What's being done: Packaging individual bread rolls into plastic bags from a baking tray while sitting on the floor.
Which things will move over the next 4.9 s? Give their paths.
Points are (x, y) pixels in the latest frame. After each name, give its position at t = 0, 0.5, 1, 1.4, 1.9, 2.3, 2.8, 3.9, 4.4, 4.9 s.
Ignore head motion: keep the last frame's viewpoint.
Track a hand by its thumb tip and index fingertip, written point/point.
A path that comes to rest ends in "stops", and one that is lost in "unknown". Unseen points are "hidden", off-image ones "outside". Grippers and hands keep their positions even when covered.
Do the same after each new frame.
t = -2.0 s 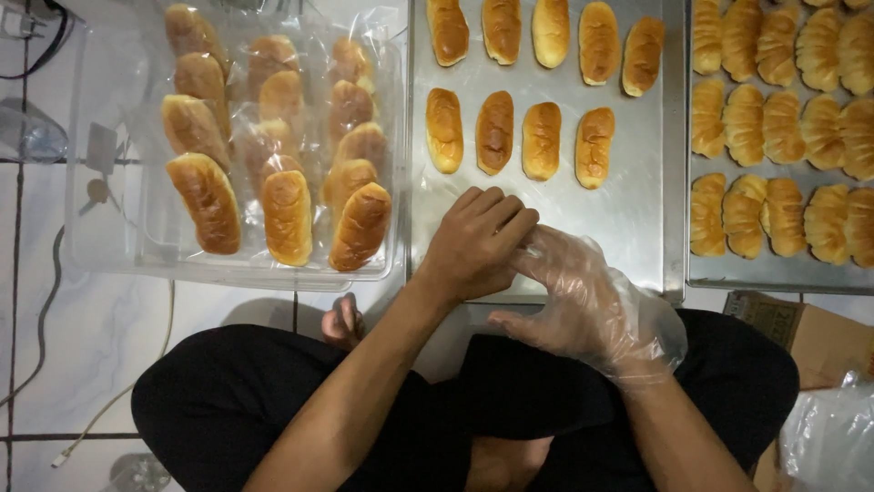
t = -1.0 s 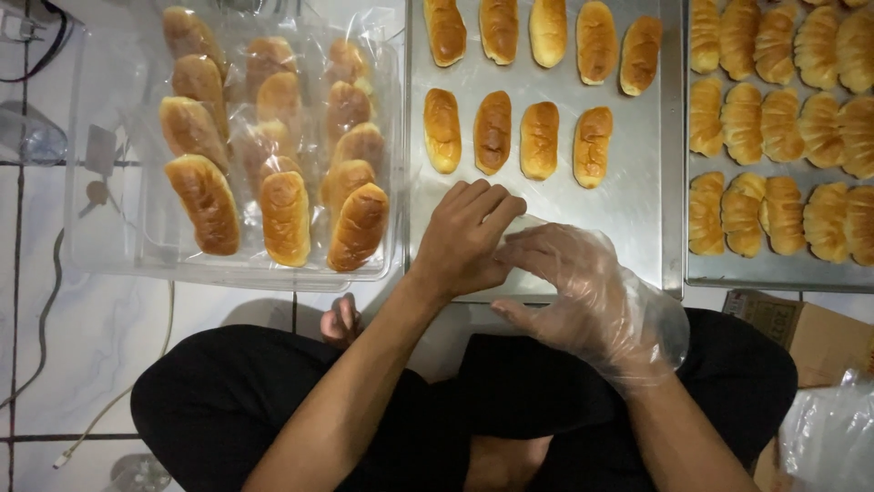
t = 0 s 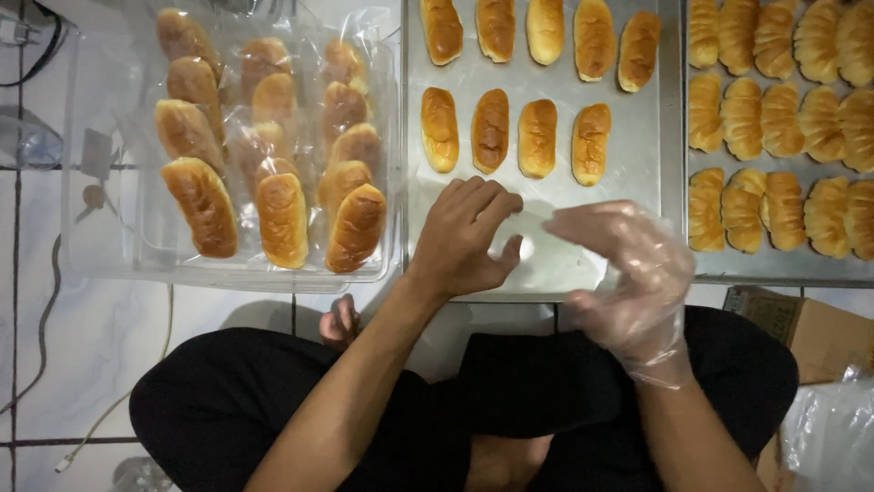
golden oblong bread roll: (590, 144) (590, 144) (591, 132) (594, 134) (593, 133) (592, 131) (593, 115) (595, 183) (581, 200) (573, 198)
small clear plastic bag: (526, 242) (526, 237) (528, 233) (530, 233) (529, 234) (528, 233) (527, 230) (516, 238) (512, 236) (499, 223)
left hand: (516, 231)/(523, 206) (513, 231)/(521, 202) (514, 228)/(521, 199) (515, 230)/(521, 201) (515, 231)/(519, 202) (516, 232)/(520, 203) (515, 230)/(517, 204) (509, 232)/(505, 205) (507, 228)/(502, 202) (501, 219)/(487, 192)
right hand: (560, 294)/(596, 220) (632, 145)/(667, 103) (573, 151)/(614, 110) (572, 156)/(603, 119) (575, 152)/(607, 117) (573, 146)/(612, 127) (604, 114)/(603, 106) (632, 178)/(597, 169) (586, 205)/(565, 175) (605, 196)/(576, 158)

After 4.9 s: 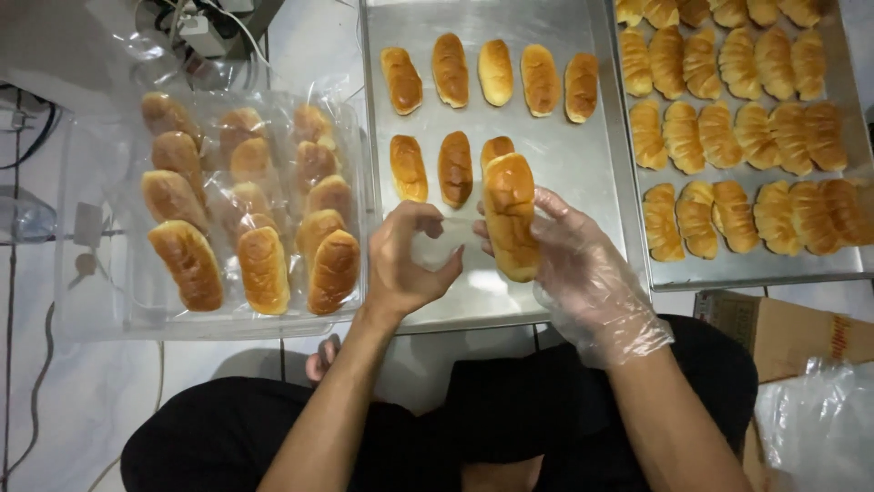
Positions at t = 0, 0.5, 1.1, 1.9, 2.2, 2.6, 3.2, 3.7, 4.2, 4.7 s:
golden oblong bread roll: (511, 217) (500, 220) (501, 220) (502, 220) (500, 220) (503, 220) (500, 223) (501, 228) (524, 234) (527, 236)
small clear plastic bag: (456, 247) (444, 238) (443, 238) (439, 237) (432, 234) stops
left hand: (459, 244)/(441, 221) (448, 237)/(429, 214) (447, 238)/(428, 215) (444, 234)/(424, 213) (444, 231)/(420, 211) stops
right hand: (536, 213)/(514, 182) (511, 227)/(497, 185) (514, 211)/(498, 187) (506, 220)/(497, 191) (515, 218)/(500, 185) (511, 207)/(498, 190) (508, 220)/(498, 187) (514, 245)/(505, 200) (529, 224)/(490, 204) (529, 226)/(486, 203)

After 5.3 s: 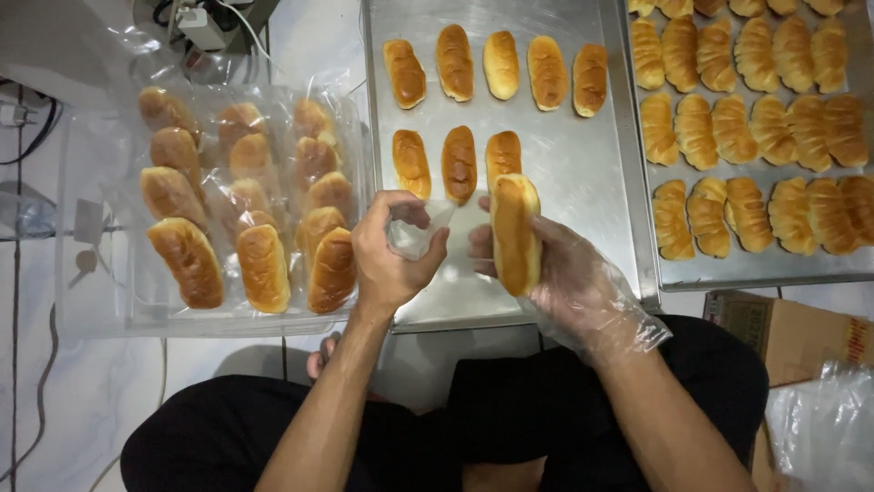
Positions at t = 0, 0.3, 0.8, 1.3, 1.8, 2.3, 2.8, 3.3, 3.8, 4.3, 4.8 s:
right hand: (535, 213)/(489, 201) (535, 217)/(496, 205) (529, 219)/(495, 209) (531, 217)/(493, 208) (521, 227)/(495, 210) (502, 242)/(493, 206) (495, 255)/(492, 206) (495, 260)/(492, 211) (493, 268)/(490, 218) stops

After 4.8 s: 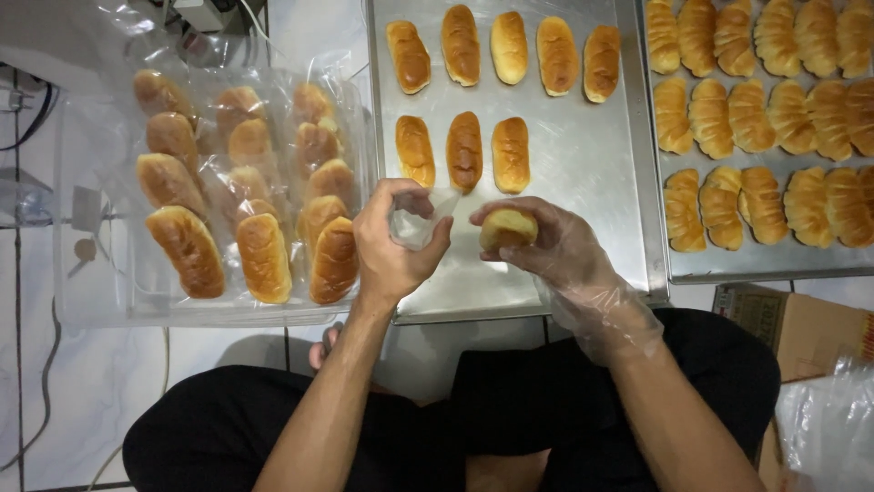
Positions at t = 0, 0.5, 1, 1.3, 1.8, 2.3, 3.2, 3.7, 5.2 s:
golden oblong bread roll: (508, 231) (506, 227) (510, 225) (512, 231) (527, 239) (553, 233) (531, 236) (525, 233) (510, 234)
right hand: (496, 258)/(489, 210) (498, 248)/(493, 206) (504, 238)/(498, 196) (503, 234)/(502, 199) (508, 224)/(502, 207) (582, 202)/(495, 182) (512, 222)/(503, 192) (519, 215)/(507, 198) (520, 206)/(504, 190)

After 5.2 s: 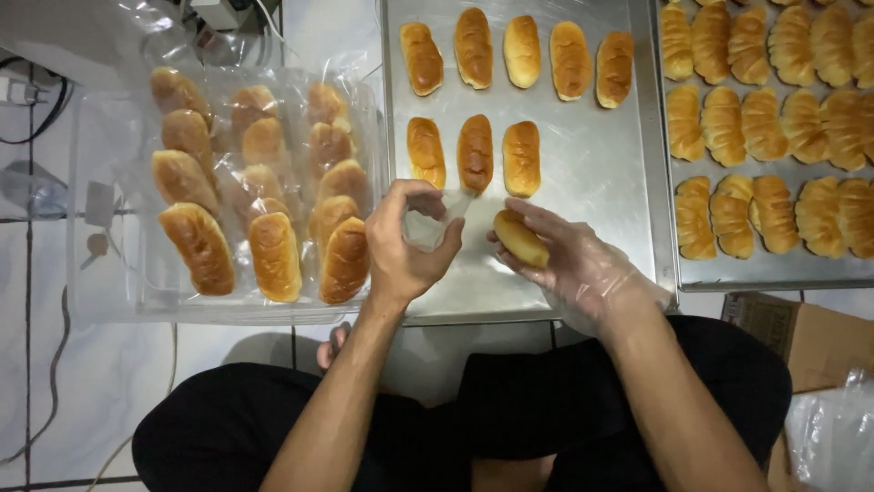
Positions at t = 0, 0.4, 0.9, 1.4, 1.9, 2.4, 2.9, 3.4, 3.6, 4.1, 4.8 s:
golden oblong bread roll: (520, 238) (519, 239) (517, 233) (518, 230) (519, 226) (521, 215) (524, 211) (530, 200) (535, 195) (572, 169) (558, 180)
small clear plastic bag: (452, 224) (453, 223) (451, 222) (452, 223) (454, 223) (455, 222) (457, 224) (462, 224) (467, 225) (492, 258) (499, 296)
left hand: (458, 219)/(437, 198) (460, 218)/(437, 198) (460, 217)/(435, 197) (463, 217)/(438, 199) (463, 216)/(439, 201) (461, 217)/(440, 197) (461, 220)/(443, 197) (469, 222)/(451, 197) (475, 227)/(458, 198) (508, 260)/(501, 223) (524, 297)/(539, 259)
right hand: (531, 210)/(515, 194) (524, 220)/(504, 211) (524, 212)/(509, 211) (530, 207)/(514, 205) (545, 204)/(525, 190) (524, 205)/(534, 147) (517, 211)/(556, 144) (520, 212)/(565, 128) (524, 210)/(573, 125) (554, 173)/(636, 93) (553, 199)/(606, 108)

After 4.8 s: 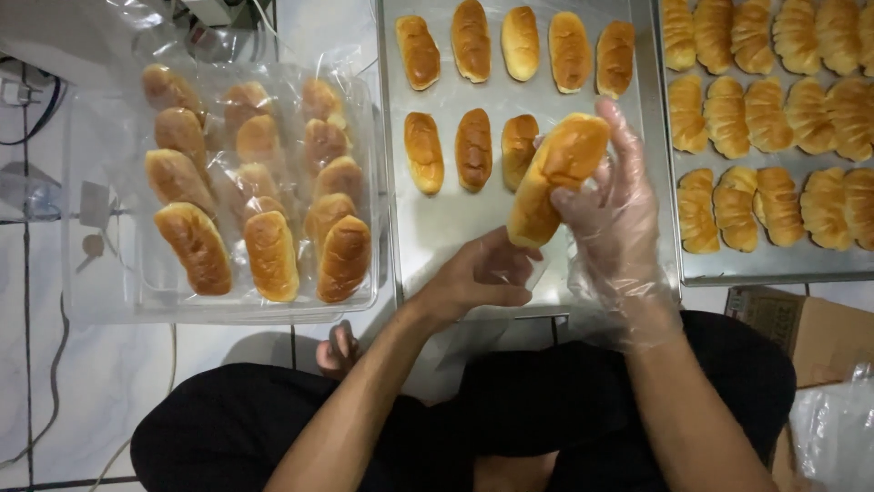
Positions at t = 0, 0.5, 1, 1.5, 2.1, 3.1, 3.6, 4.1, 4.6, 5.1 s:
golden oblong bread roll: (556, 179) (561, 182) (553, 185) (552, 188) (542, 192) (545, 187) (562, 176) (556, 181) (545, 188) (540, 193)
small clear plastic bag: (497, 297) (497, 296) (502, 293) (506, 299) (511, 298) (510, 271) (502, 258) (503, 257) (502, 256) (497, 264)
left hand: (522, 298)/(538, 259) (534, 293)/(522, 246) (492, 262)/(518, 223) (517, 252)/(511, 235) (524, 265)/(527, 242) (514, 253)/(520, 234) (492, 227)/(493, 217) (490, 220)/(492, 221) (476, 213)/(480, 213) (466, 207)/(471, 209)
right hand: (550, 200)/(605, 104) (551, 206)/(616, 106) (545, 207)/(596, 111) (547, 203)/(589, 119) (535, 208)/(569, 127) (541, 202)/(572, 121) (550, 187)/(596, 110) (546, 183)/(597, 109) (539, 187)/(584, 120) (534, 195)/(577, 125)

